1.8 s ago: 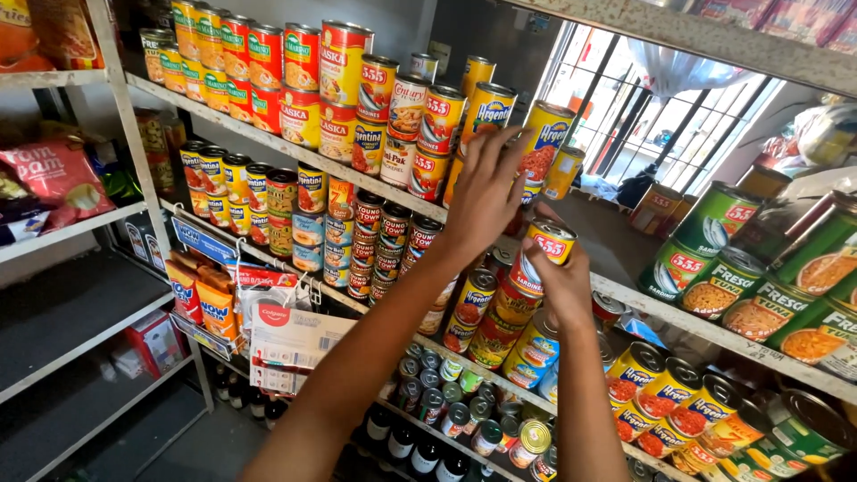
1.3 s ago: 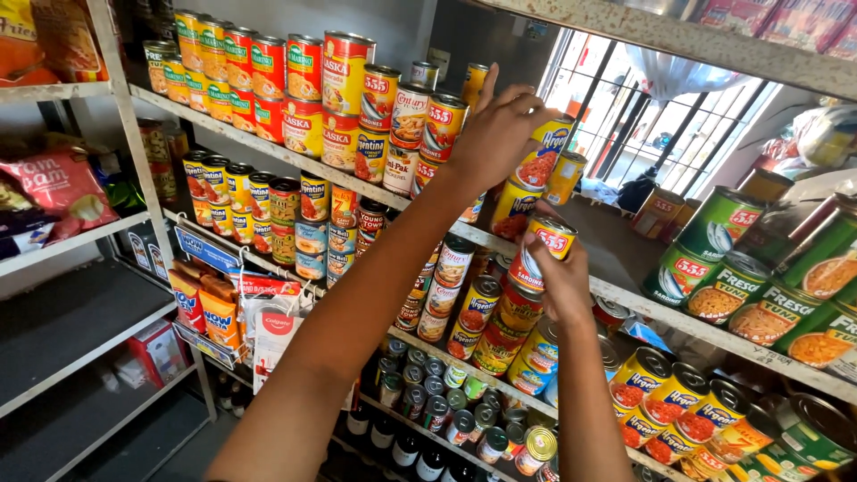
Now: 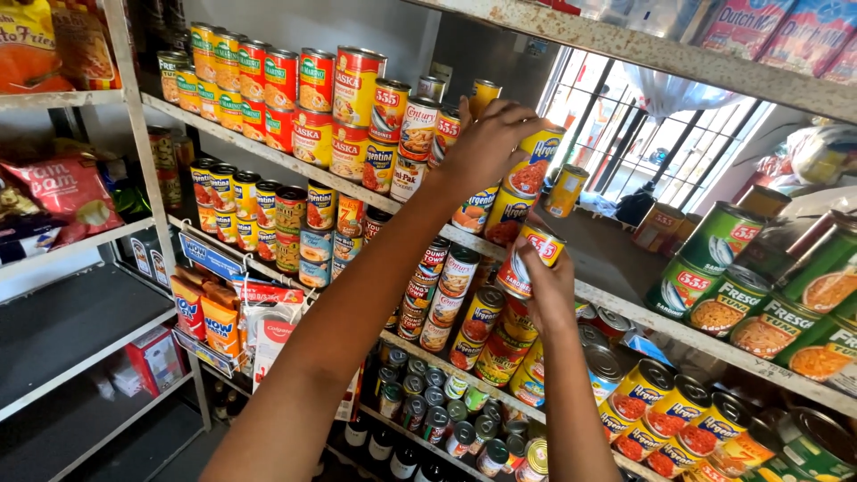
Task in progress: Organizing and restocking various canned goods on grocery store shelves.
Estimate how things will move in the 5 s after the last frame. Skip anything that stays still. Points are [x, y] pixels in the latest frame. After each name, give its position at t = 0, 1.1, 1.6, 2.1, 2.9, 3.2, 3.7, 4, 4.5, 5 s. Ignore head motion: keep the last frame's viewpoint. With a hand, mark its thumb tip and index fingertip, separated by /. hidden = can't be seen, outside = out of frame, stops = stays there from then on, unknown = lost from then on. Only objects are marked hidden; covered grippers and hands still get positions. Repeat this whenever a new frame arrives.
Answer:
yellow and red 555 can: [530, 260] [672, 327] [684, 350] [686, 347] [587, 307] [582, 304] [648, 292] [677, 270] [668, 276] [659, 275]
green 555 sardines can: [722, 237] [722, 237] [720, 231] [722, 232] [604, 196] [590, 195] [602, 190] [606, 196] stops
green 555 sardines can: [680, 288] [680, 288] [692, 276] [696, 278] [585, 241] [572, 240] [576, 239] [579, 245] stops
left hand: [523, 157]/[551, 126] [659, 270]/[642, 221] [708, 277]/[680, 236] [719, 272]/[696, 247] [609, 233]/[588, 208] [598, 232]/[577, 202] [590, 238]/[554, 192] [648, 275]/[647, 230] [655, 293]/[658, 241] [573, 242]/[580, 225]
right hand: [524, 242]/[526, 235] [646, 317]/[672, 286] [669, 347]/[697, 296] [675, 342]/[690, 302] [573, 301]/[575, 272] [566, 299]/[567, 272] [635, 278]/[647, 257] [677, 248]/[697, 237] [667, 267]/[696, 242] [606, 278]/[614, 254]

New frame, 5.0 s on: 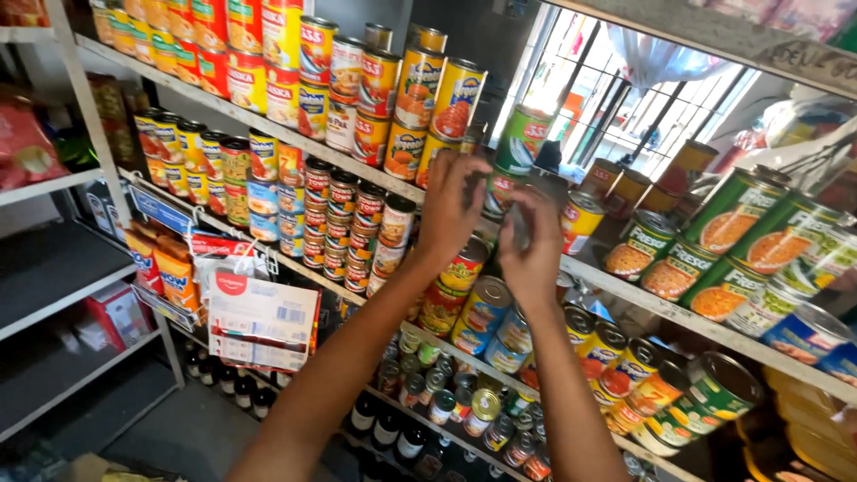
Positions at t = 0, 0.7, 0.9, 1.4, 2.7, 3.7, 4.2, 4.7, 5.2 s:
Argentina meat loaf can: [418, 88] [418, 88] [418, 88] [415, 88] [406, 75] [393, 68] [341, 33] stops
Argentina meat loaf can: [404, 151] [404, 151] [404, 151] [402, 148] [410, 135] [409, 133] hidden hidden hidden
left hand: [481, 184]/[484, 166] [411, 135]/[419, 113] [402, 144]/[396, 120] [404, 168]/[390, 135] [405, 156]/[411, 148] [405, 157]/[408, 155] [398, 140]/[416, 109] [410, 124]/[409, 86] [456, 81]/[454, 63]
right hand: [507, 217]/[511, 192] [417, 172]/[448, 115] [419, 170]/[464, 127] [415, 174]/[456, 124] [419, 174]/[461, 140] [414, 176]/[453, 140] [405, 170]/[429, 117] [411, 164]/[448, 117] [418, 156]/[478, 123]

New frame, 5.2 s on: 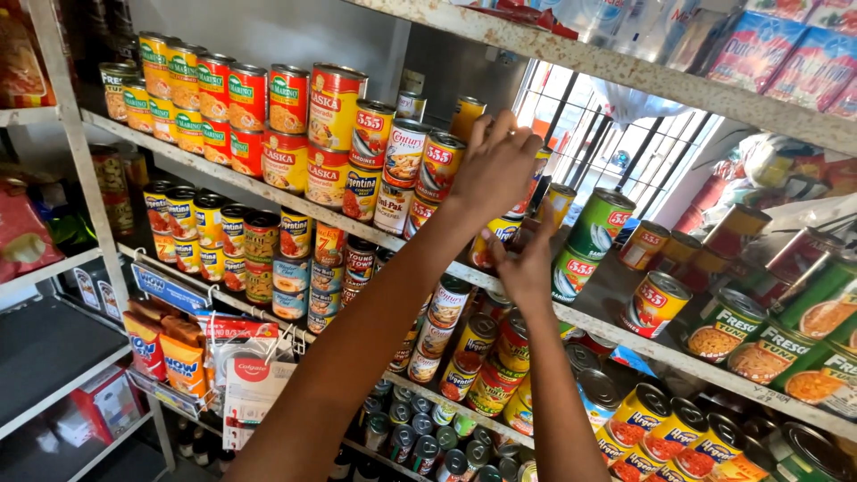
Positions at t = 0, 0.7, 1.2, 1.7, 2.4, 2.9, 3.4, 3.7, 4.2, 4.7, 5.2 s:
yellow Argentina corned beef can: [526, 182] [524, 186] [518, 184] [508, 181] [498, 182] [494, 180] [496, 178] [501, 185] stops
yellow Argentina corned beef can: [495, 242] [490, 245] [484, 243] [477, 240] [468, 241] [464, 239] [467, 240] [471, 243] [481, 249] stops
green 555 sardines can: [600, 224] [600, 224] [600, 224] [600, 224] [600, 224] [600, 224] [600, 224] [600, 224] [600, 224] [593, 226] [559, 215]
green 555 sardines can: [570, 274] [570, 274] [570, 274] [570, 274] [570, 274] [570, 274] [570, 274] [570, 274] [570, 274] [570, 274] [542, 262]
left hand: [537, 164]/[533, 145] [539, 172]/[540, 150] [525, 175]/[532, 151] [517, 168]/[525, 145] [512, 167]/[516, 144] [508, 171]/[515, 141] [508, 180]/[519, 129] [504, 208]/[511, 167] [576, 274]/[557, 223] [587, 258]/[565, 209] [550, 247]/[528, 198]
right hand: [486, 237]/[550, 201] [496, 216]/[520, 191] [491, 213]/[519, 200] [480, 210]/[502, 192] [470, 211]/[503, 191] [472, 205]/[508, 191] [466, 216]/[512, 185] [486, 246]/[534, 201] [576, 288]/[647, 259] [562, 280]/[630, 243] [539, 260]/[598, 230]

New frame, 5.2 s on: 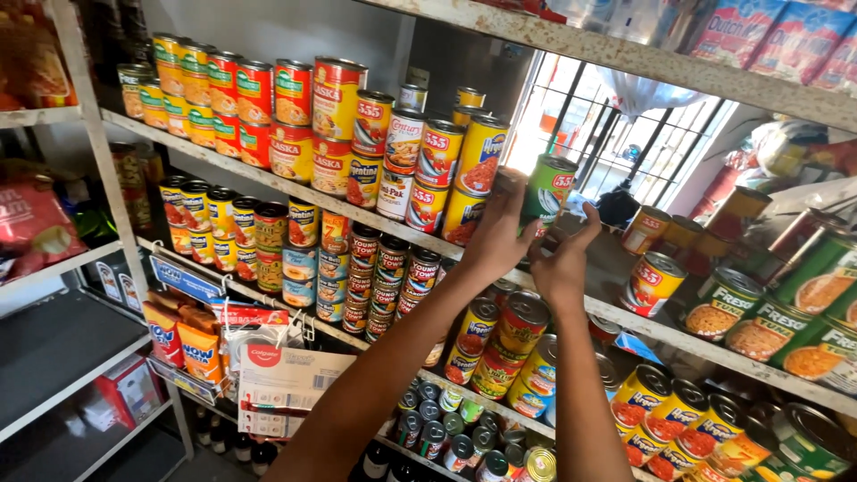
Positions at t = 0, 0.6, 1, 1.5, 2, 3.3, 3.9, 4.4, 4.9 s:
yellow and red 555 can: [652, 284] [652, 284] [652, 284] [652, 284] [652, 284] [634, 273] [636, 274] [642, 273] [638, 263]
green 555 sardines can: [548, 191] [529, 180] [520, 178] [516, 173] [512, 172] [514, 165] stops
green 555 sardines can: [534, 238] [511, 230] [500, 228] [504, 215] [501, 216] [485, 216] stops
left hand: [540, 223]/[518, 176] [478, 216]/[503, 171] [469, 228]/[498, 188] [484, 245]/[509, 222] [487, 255]/[501, 225] [640, 291]/[631, 233] [641, 302]/[616, 242] [655, 293]/[615, 259] [651, 290]/[613, 244]
right hand: [531, 236]/[586, 205] [507, 230]/[557, 199] [498, 226]/[542, 197] [527, 285]/[509, 260] [509, 283]/[505, 241] [645, 323]/[658, 282] [652, 325]/[656, 290] [647, 341]/[665, 289] [649, 345]/[659, 294]

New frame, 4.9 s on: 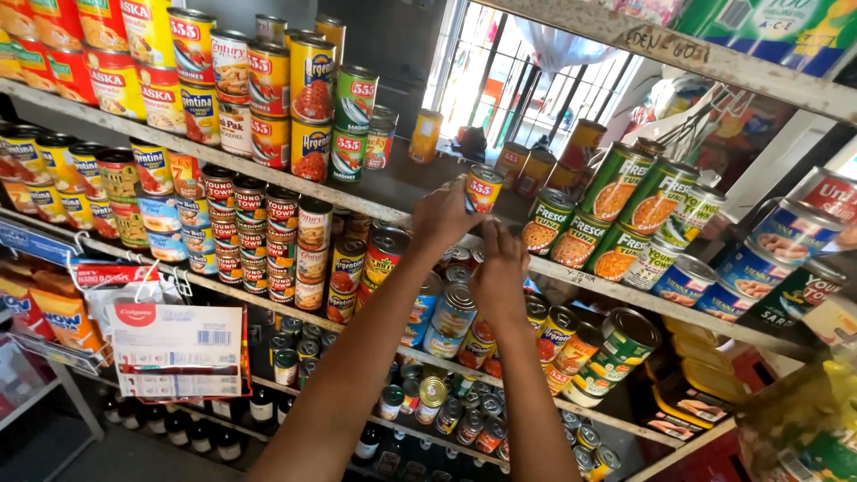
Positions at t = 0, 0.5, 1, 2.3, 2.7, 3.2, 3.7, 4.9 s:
green Fresca tuna can: [546, 222] [548, 217] [540, 205] [368, 155] [367, 153] [376, 165] [365, 166] [355, 149]
left hand: [491, 219]/[462, 180] [553, 228]/[534, 174] [546, 225]/[527, 171] [371, 174]/[341, 118] [355, 176]/[337, 122] [357, 183]/[347, 136] [345, 180]/[337, 130] [360, 183]/[357, 153]
right hand: [485, 267]/[490, 220] [549, 265]/[540, 246] [539, 264]/[544, 238] [375, 188]/[377, 179] [364, 169]/[383, 151] [369, 179]/[400, 163] [358, 175]/[387, 159] [387, 181]/[402, 150]

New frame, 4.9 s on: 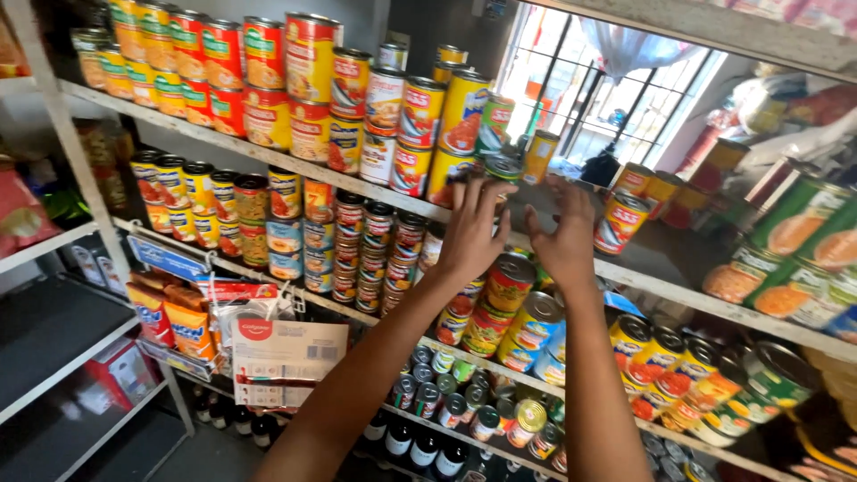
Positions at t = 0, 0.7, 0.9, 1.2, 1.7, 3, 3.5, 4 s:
green Fresca tuna can: [498, 178] [517, 197] stops
green Fresca tuna can: [797, 216] [797, 216] [797, 216] [800, 215] [782, 203] [591, 156] stops
green Fresca tuna can: [741, 272] [741, 272] [743, 269] [747, 270] [720, 258] [559, 209] [560, 214] [546, 211]
left hand: [505, 214]/[510, 184] [735, 271]/[711, 220] [765, 265]/[712, 212] [792, 259]/[747, 234] [766, 249]/[727, 220] [589, 194]/[558, 176] [570, 176]/[549, 123] [588, 158]/[607, 112]
right hand: [528, 211]/[548, 179] [742, 284]/[780, 272] [754, 303]/[789, 271] [757, 310]/[780, 275] [728, 295]/[751, 262] [568, 236]/[577, 206] [556, 223]/[582, 187] [542, 226]/[558, 201]

